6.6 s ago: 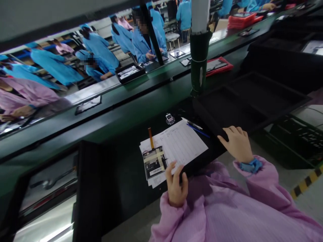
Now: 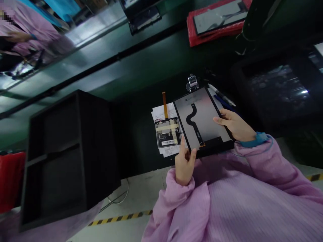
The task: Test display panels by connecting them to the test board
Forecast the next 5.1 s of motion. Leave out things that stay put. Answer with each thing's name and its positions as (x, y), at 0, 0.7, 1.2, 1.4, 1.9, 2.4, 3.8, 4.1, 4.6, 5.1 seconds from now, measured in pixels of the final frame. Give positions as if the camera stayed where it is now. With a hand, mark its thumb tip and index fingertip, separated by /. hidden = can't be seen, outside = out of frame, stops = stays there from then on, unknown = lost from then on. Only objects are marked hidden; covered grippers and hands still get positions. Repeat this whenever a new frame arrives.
left hand: (195, 148)/(182, 136) (192, 148)/(187, 138) (171, 110)/(166, 102) (170, 111)/(164, 101) (166, 112)/(158, 100) (167, 106)/(167, 105) (172, 113)/(174, 118) (173, 117)/(173, 122) (176, 120)/(177, 124) (176, 122)/(175, 126)
right hand: (211, 118)/(213, 116) (206, 122)/(210, 114) (197, 94)/(194, 89) (192, 89)/(191, 72) (191, 85)/(194, 66) (189, 127)/(184, 108) (179, 121)/(184, 125) (180, 116)/(185, 122) (181, 119)/(183, 123) (181, 121)/(184, 124)

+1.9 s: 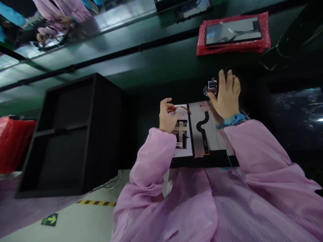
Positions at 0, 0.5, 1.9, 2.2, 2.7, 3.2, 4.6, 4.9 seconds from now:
left hand: (177, 113)/(172, 99) (180, 107)/(180, 106) (185, 115)/(185, 121) (184, 120)/(183, 125) (187, 124)/(186, 128) (186, 125)/(184, 129) (188, 124)/(187, 129) (188, 124)/(187, 129)
right hand: (210, 91)/(217, 72) (198, 133)/(197, 113) (190, 126)/(193, 130) (192, 121)/(196, 127) (192, 124)/(194, 128) stops

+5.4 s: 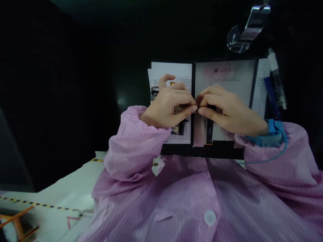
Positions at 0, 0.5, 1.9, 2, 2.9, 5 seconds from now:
display panel with black flex cable: (224, 107) (224, 107) (226, 113) (226, 113) (181, 121) (203, 88)
test board with orange flex cable: (177, 122) (177, 122) (177, 122) (177, 122) hidden (153, 100)
left hand: (197, 107)/(191, 113) (202, 95)/(191, 104) (205, 144)/(206, 128) (205, 143)/(206, 128) (162, 123)/(166, 82) (154, 110)/(174, 108)
right hand: (198, 109)/(202, 115) (194, 113)/(200, 115) (270, 133)/(261, 113) (278, 128)/(262, 113) (199, 155)/(197, 115) unknown

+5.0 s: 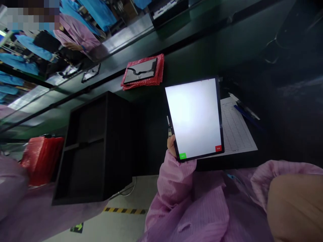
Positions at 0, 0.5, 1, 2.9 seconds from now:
left hand: (171, 134)/(182, 132) (174, 135)/(186, 125) stops

